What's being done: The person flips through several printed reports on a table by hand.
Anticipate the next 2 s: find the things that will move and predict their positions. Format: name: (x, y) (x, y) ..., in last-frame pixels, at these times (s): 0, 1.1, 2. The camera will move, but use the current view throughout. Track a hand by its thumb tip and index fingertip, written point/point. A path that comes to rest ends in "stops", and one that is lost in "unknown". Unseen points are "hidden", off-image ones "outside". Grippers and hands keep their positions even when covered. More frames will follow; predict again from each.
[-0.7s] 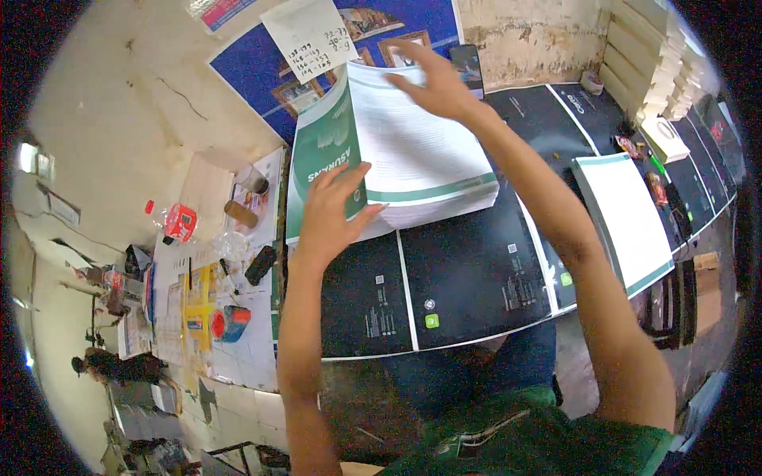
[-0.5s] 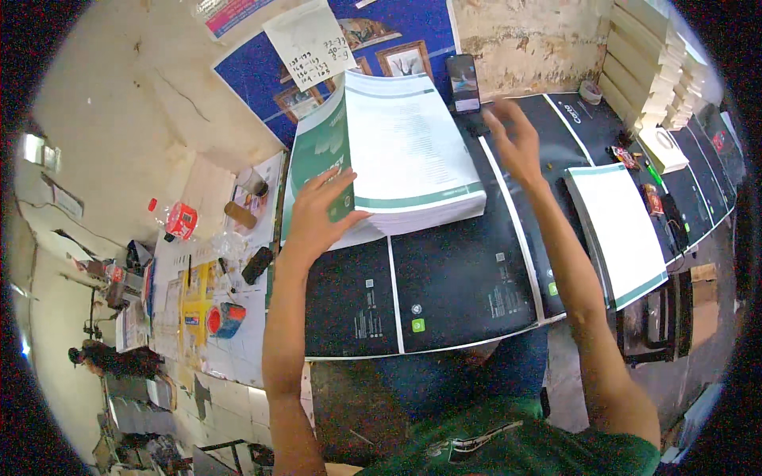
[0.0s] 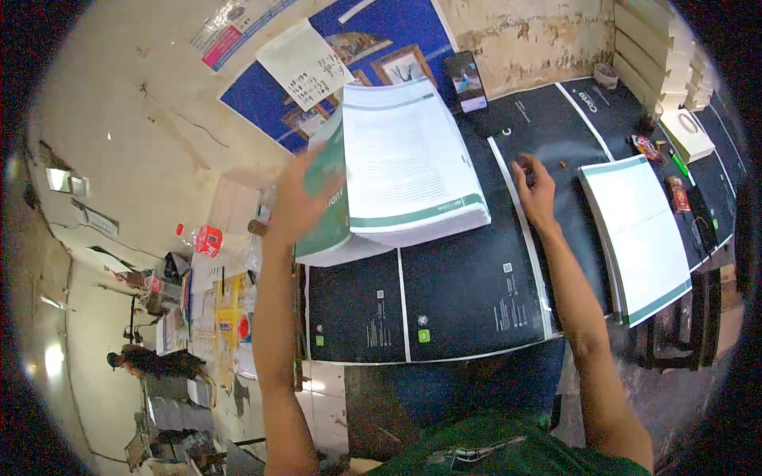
left hand: (341, 175)/(324, 145) (369, 127)/(332, 118) (256, 333)/(246, 311)

